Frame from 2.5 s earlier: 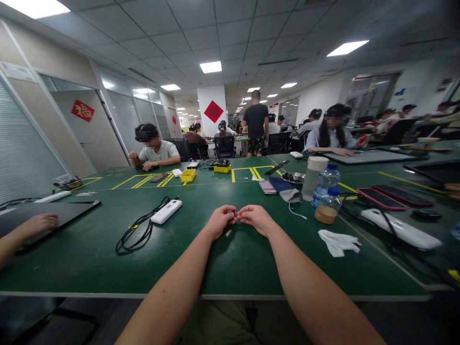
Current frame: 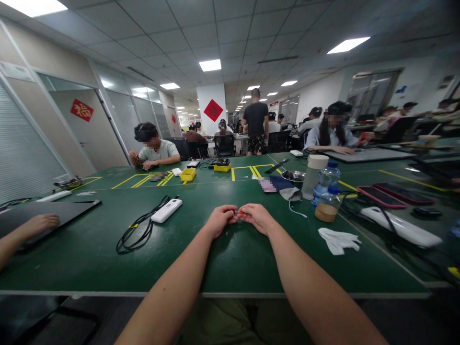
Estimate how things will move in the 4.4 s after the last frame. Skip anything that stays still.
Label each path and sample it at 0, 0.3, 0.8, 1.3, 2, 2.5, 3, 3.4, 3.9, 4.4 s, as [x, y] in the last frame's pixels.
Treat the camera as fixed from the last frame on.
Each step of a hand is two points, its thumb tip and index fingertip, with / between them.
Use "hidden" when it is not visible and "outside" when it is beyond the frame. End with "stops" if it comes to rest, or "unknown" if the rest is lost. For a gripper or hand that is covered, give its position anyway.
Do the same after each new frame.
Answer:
right hand: [241, 210]/[240, 210] [241, 215]/[241, 211] [241, 209]/[240, 211] [240, 214]/[241, 210] [244, 201]/[241, 209] [239, 213]/[240, 213] stops

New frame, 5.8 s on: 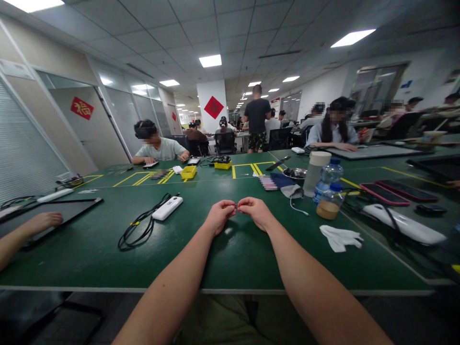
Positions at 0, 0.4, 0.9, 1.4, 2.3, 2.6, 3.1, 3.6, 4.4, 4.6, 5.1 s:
small shiny metal part: [236, 207] [236, 206] [237, 207] [236, 206] hidden hidden hidden hidden hidden hidden [241, 219]
left hand: [236, 208]/[234, 205] [236, 209]/[234, 205] [236, 208]/[237, 206] [235, 207]/[235, 204] [227, 204]/[228, 206] [236, 213]/[234, 213] [222, 214]/[222, 214] [186, 217]/[185, 213] [196, 199]/[204, 204] [223, 195]/[233, 199] [233, 219]/[239, 209]

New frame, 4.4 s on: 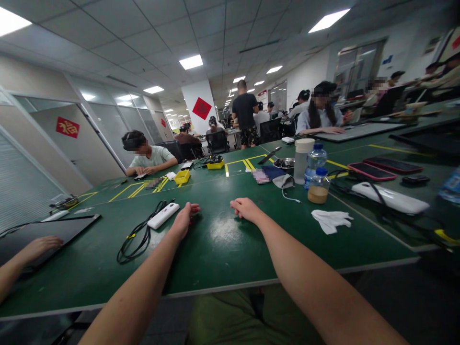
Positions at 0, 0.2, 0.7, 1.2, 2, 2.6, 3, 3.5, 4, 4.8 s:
small shiny metal part: hidden hidden [234, 216] [231, 213] [231, 213] [227, 211] [224, 210] [228, 208] [225, 208] [222, 208]
left hand: [189, 203]/[199, 206] [215, 195]/[226, 197] [229, 216]/[233, 206] [232, 215]/[235, 209] [229, 212]/[231, 213] [223, 211]/[224, 206] [227, 211]/[228, 209] [230, 211]/[232, 207] [227, 208]/[230, 203] [222, 202]/[228, 204]
right hand: [232, 202]/[232, 209] [234, 203]/[234, 207] [240, 211]/[235, 209] [239, 207]/[236, 206] [236, 210]/[230, 205] [229, 219]/[227, 217] [233, 214]/[231, 216] [234, 206]/[232, 205] stops

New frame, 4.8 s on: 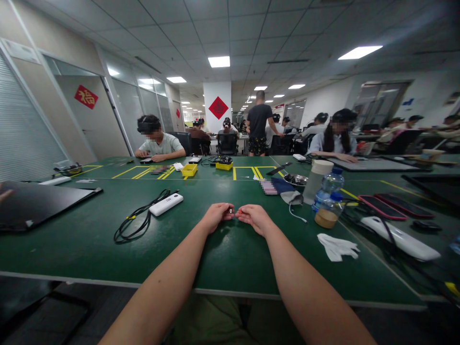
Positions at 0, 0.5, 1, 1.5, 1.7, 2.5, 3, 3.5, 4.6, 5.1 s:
left hand: [230, 205]/[234, 208] [232, 214]/[235, 208] stops

